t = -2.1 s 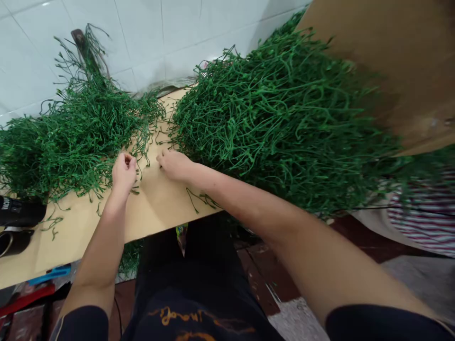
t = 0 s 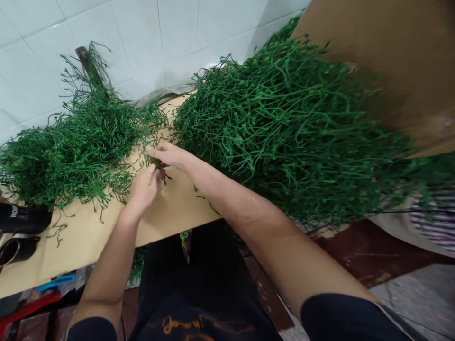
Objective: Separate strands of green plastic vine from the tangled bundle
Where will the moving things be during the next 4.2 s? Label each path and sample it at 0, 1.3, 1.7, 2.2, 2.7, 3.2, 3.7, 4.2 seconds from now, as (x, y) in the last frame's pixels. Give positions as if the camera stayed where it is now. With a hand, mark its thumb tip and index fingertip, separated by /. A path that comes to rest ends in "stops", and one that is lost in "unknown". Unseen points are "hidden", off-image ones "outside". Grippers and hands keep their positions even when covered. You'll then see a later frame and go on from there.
right hand: (143, 148)/(154, 160) (160, 180)/(164, 179) (150, 210)/(151, 214) (179, 147)/(202, 128) (156, 194)/(156, 197) (230, 103)/(255, 80) (156, 175)/(160, 177) (197, 147)/(196, 152)

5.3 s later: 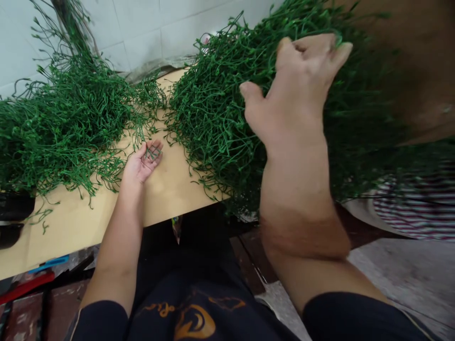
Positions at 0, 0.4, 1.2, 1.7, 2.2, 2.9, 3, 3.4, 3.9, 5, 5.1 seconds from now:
small bunch of green plastic vine strands: (152, 152) (150, 157) (157, 158) (141, 152) (150, 154) (160, 151) (158, 149) (156, 150) (158, 152) (161, 156) (159, 157)
left hand: (145, 143)/(150, 144) (148, 143)/(153, 144) (152, 146)/(153, 147) (137, 141)/(143, 143) (145, 140)/(156, 139) (165, 148)/(167, 155) (164, 147)/(166, 159) (162, 148)/(159, 155) (161, 148)/(167, 156) stops
right hand: (227, 93)/(235, 85) (150, 159)/(152, 161) (165, 177)/(170, 186) (149, 224)/(148, 234) (176, 137)/(185, 134) (153, 135)/(155, 132) (155, 133)/(154, 136) (150, 135)/(154, 143) unknown

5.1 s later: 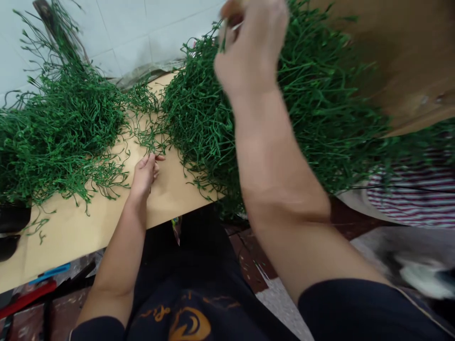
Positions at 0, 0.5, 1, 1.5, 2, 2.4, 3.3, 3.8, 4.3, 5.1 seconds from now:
small bunch of green plastic vine strands: (154, 161) (153, 165) (157, 162) (134, 156) (144, 162) (150, 168) (149, 177) hidden hidden hidden
branched green plastic vine sprig: hidden hidden hidden hidden hidden hidden (152, 143) (147, 155) (149, 161) (154, 176)
left hand: (156, 152)/(163, 160) (152, 154)/(158, 157) (161, 151)/(154, 159) (131, 145)/(136, 156) (141, 145)/(145, 160) (149, 146)/(149, 158) (153, 161)/(155, 172) (141, 169)/(135, 161) (142, 160)/(142, 154) (116, 140)/(120, 148)
right hand: (218, 22)/(219, 31) (153, 156)/(157, 156) (162, 160)/(160, 165) (148, 200)/(151, 209) (165, 144)/(175, 136) (156, 159)/(151, 161) (188, 137)/(201, 125) (155, 158)/(153, 154) (151, 160)/(159, 156) (156, 172)/(163, 182)

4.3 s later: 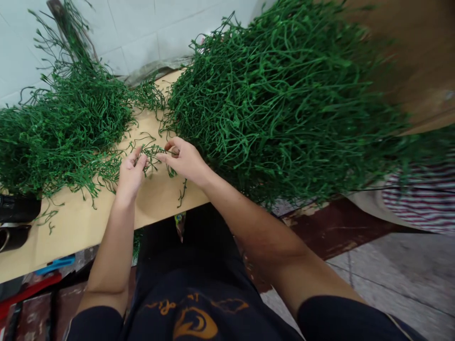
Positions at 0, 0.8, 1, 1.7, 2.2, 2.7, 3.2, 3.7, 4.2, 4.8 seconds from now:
branched green plastic vine sprig: (154, 156) (159, 170) (164, 179) (170, 169) (175, 164) (177, 158) (174, 181) (185, 165) (174, 198) (188, 162)
left hand: (148, 155)/(147, 149) (122, 135)/(126, 143) (105, 128)/(112, 135) unknown
right hand: (156, 155)/(164, 151) (161, 166)/(167, 176) (169, 166)/(173, 178) (166, 157)/(171, 169) (178, 148)/(179, 161) (175, 143)/(179, 156) (174, 161)/(179, 176) (183, 143)/(183, 158) (173, 174)/(181, 189) (188, 142)/(186, 154)

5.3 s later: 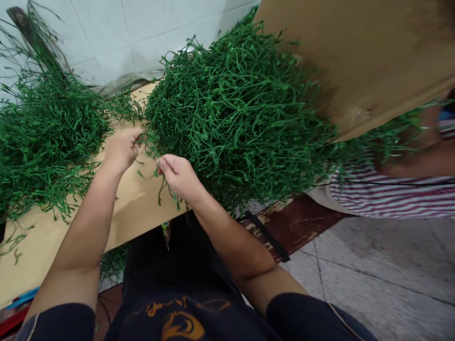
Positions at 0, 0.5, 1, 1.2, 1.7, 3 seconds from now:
branched green plastic vine sprig: (161, 177) (157, 177) (157, 170) (153, 171) (157, 128) hidden
left hand: (124, 140)/(127, 141) (170, 118)/(165, 94) (159, 167)/(157, 175) (145, 173)/(146, 187) (127, 196)/(129, 213) (157, 179)/(157, 176)
right hand: (156, 167)/(159, 182) (155, 163)/(150, 172) (146, 151)/(146, 160) (145, 150)/(146, 162) (151, 118)/(157, 136) (172, 66)/(161, 100)

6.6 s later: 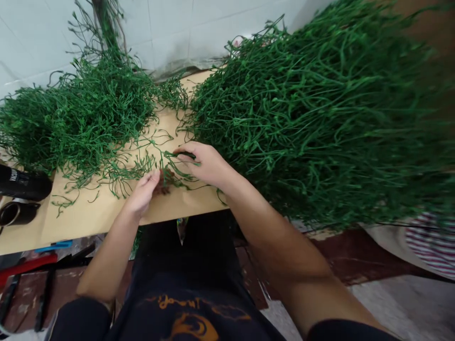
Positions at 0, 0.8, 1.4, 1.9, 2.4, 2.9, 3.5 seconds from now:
handful of green plastic vine strands: (171, 172) (169, 163) (169, 162) (158, 160) (160, 158) (160, 152) (162, 159)
left hand: (163, 168)/(170, 174) (162, 137)/(168, 144) (164, 141)/(170, 148) (146, 135)/(153, 143) (154, 139)/(153, 142) (143, 134)/(160, 136) (153, 140)/(153, 147)
right hand: (180, 158)/(173, 156) (178, 165)/(175, 165) (176, 172)/(174, 176) (171, 211)/(173, 222) (206, 151)/(209, 149) (170, 168)/(170, 175) (165, 197)/(168, 209)

